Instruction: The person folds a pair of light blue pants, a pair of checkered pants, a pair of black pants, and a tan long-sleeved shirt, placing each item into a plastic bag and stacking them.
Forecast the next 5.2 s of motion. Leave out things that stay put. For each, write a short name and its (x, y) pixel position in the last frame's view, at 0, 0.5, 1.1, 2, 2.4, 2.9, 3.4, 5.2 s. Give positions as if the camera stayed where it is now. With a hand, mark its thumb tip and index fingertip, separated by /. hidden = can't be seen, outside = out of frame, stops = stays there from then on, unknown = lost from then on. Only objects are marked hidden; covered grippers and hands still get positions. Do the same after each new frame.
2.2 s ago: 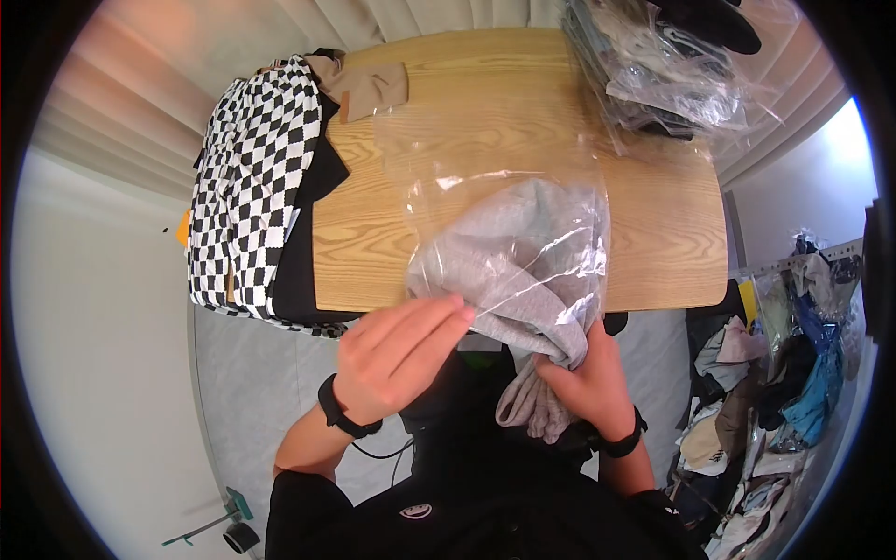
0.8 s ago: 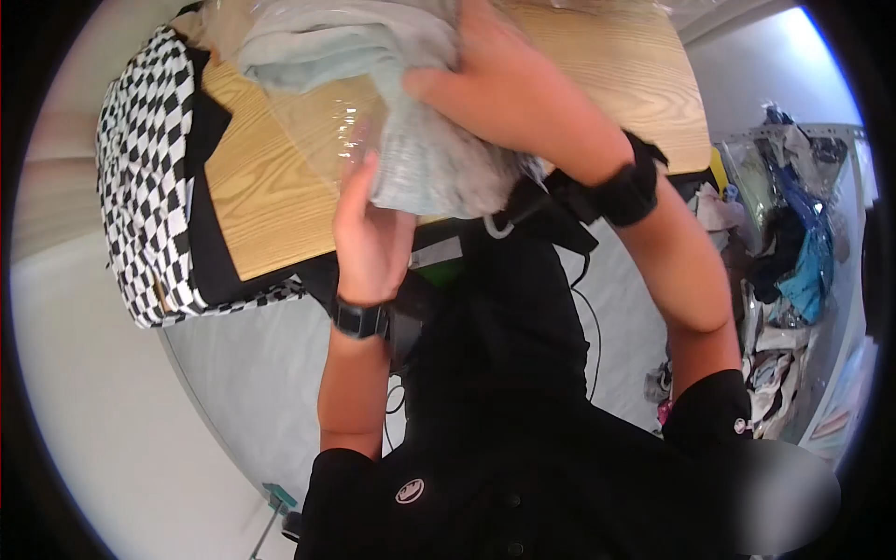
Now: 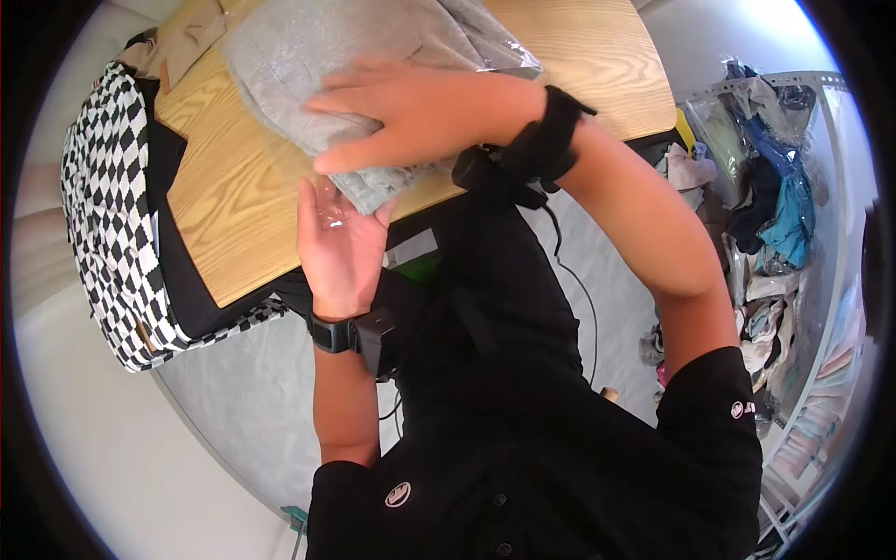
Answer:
light gray-blue pants: (367, 63) (353, 72) (351, 71) (330, 44) stops
left hand: (309, 178)/(346, 145) (315, 182)/(343, 143) (312, 180)/(350, 139) (314, 187)/(341, 143) (343, 215)/(382, 180) unknown
right hand: (350, 143)/(324, 91) (311, 99)/(305, 50) (436, 160)/(415, 76) (393, 109)/(374, 37) (396, 110)/(378, 36) (794, 436)/(825, 403) unknown

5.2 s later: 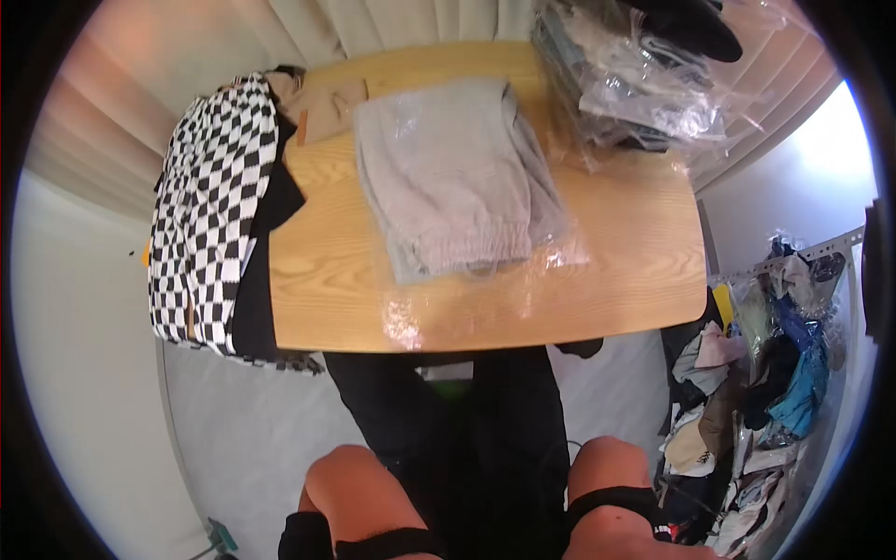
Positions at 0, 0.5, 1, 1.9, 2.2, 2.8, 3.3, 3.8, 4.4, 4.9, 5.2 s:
light gray-blue pants: (451, 175) (451, 175) (451, 175) (463, 181) (479, 259) (639, 131) outside outside outside stops
clear plastic bag: (459, 207) (459, 207) (459, 207) (477, 203) (491, 270) (637, 132) outside outside outside stops

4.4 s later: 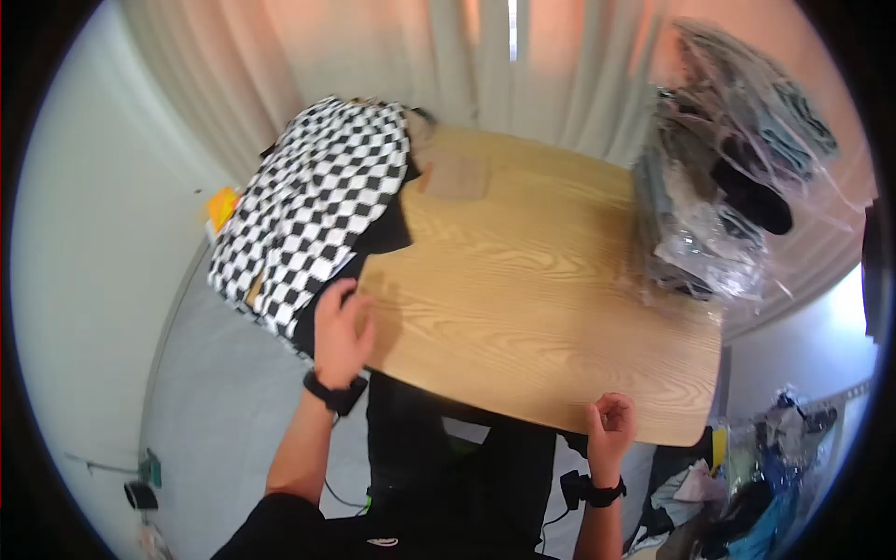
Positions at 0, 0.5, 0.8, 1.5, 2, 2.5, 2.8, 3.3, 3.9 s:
black and white checkered pants: (315, 203) (310, 196) (306, 196) (298, 207) (314, 203) (441, 337) (435, 373) (466, 402) (495, 443)
left hand: (373, 318)/(374, 301) (300, 276)/(294, 276) (272, 269)/(273, 269) (396, 213)/(376, 191) (429, 173)/(435, 175) (591, 460)/(590, 462) (508, 453)/(525, 443) (286, 327)/(283, 319) (168, 210)/(162, 200)
right hand: (594, 405)/(608, 394) (585, 388)/(588, 382) (587, 388)/(588, 383) (584, 387)/(586, 386) (580, 386)/(581, 386) (609, 403)/(606, 381) (580, 380)/(593, 344) (638, 412)/(647, 407) unknown

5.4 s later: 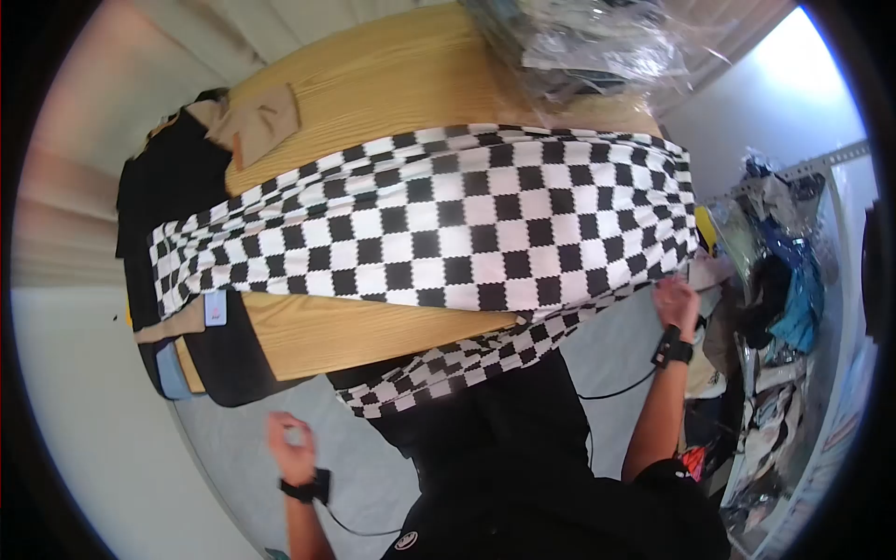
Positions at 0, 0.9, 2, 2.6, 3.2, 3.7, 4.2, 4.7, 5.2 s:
black and white checkered pants: (462, 231) (430, 261) (412, 248) (377, 257) (378, 246) (391, 242) (398, 245) (363, 258) (360, 270)
left hand: (304, 423)/(299, 420) (288, 458)/(282, 453) (184, 281)/(158, 281) (160, 288)/(165, 285) (169, 274)/(154, 271) (182, 251)/(182, 250) (175, 268)/(165, 271) (190, 302)/(184, 303) (166, 345)/(172, 323)
right hand: (685, 279)/(680, 275) (765, 276)/(765, 253) (681, 166)/(685, 166) (709, 147)/(715, 135) (687, 140)/(688, 134) (697, 135)/(694, 134) (695, 149)/(693, 149) (700, 161)/(701, 165) (704, 212)/(693, 199)

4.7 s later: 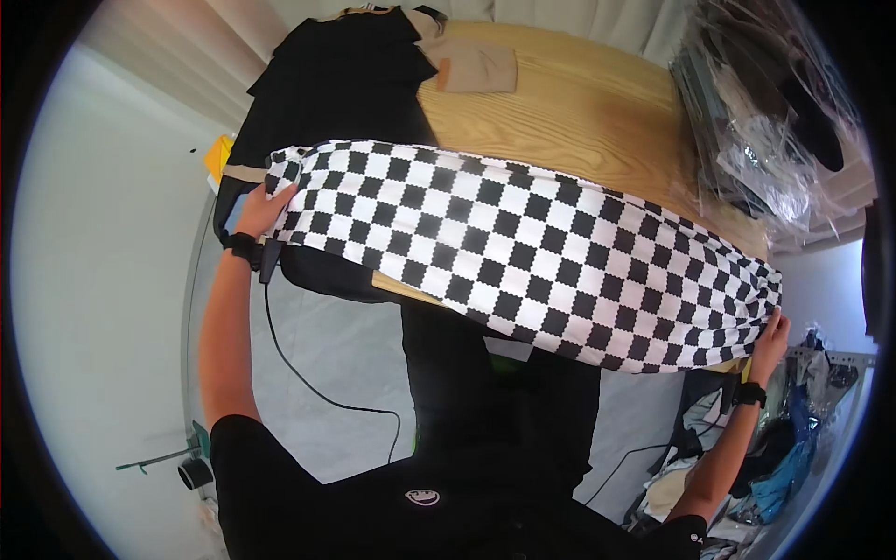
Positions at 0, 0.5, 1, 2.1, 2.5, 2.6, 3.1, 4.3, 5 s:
black and white checkered pants: (515, 249) (523, 253) (543, 258) (553, 254) (601, 266) (603, 269) (605, 274) (594, 263) (510, 228)
left hand: (296, 186)/(284, 185) (243, 202)/(263, 191) (283, 223)/(304, 195) (305, 194)/(320, 176) (518, 268)/(536, 231) (514, 261)/(537, 233) (501, 284)/(540, 252) (547, 299)/(565, 258) (432, 293)/(439, 282)
right hand: (778, 309)/(776, 315) (767, 352)/(762, 339) (760, 357)/(755, 327) (756, 346)/(753, 321) (755, 345)/(753, 320) (756, 345)/(754, 320) (756, 345)/(755, 320) (757, 342)/(754, 321) (545, 315)/(548, 268)

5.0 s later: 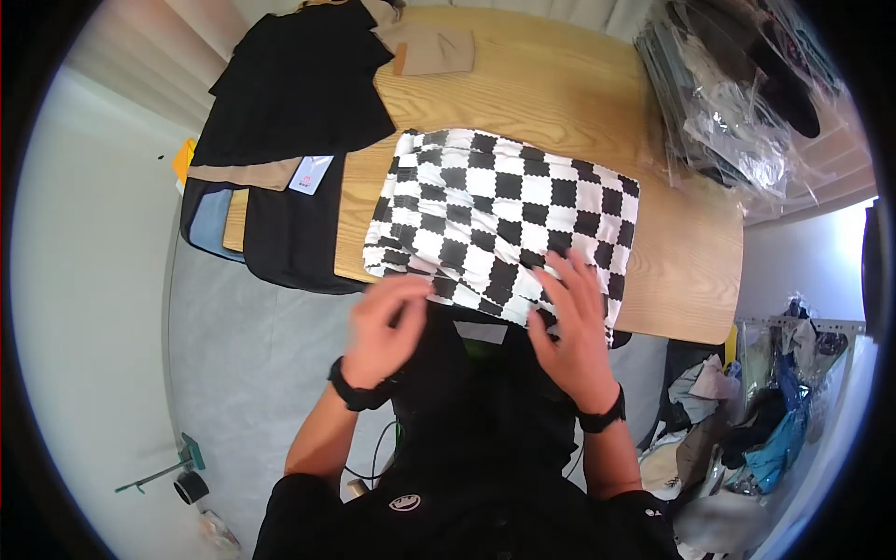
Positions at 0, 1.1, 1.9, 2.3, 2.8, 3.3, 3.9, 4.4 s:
black and white checkered pants: (501, 227) (499, 232) (569, 240) (569, 231) (596, 237) (580, 232) (568, 239) (569, 255)
clear plastic bag: hidden hidden hidden (852, 398) hidden hidden (566, 162) (573, 102)
left hand: (423, 299)/(430, 287) (383, 220)/(367, 197) (462, 286)/(467, 261) (485, 277)/(487, 240) (541, 274)/(529, 209) (526, 263)/(510, 211) (530, 268)/(510, 225) (506, 306)/(485, 264)
right hand: (540, 314)/(543, 269) (588, 332)/(604, 310) (821, 414)/(831, 410) (835, 431)/(834, 440) unknown

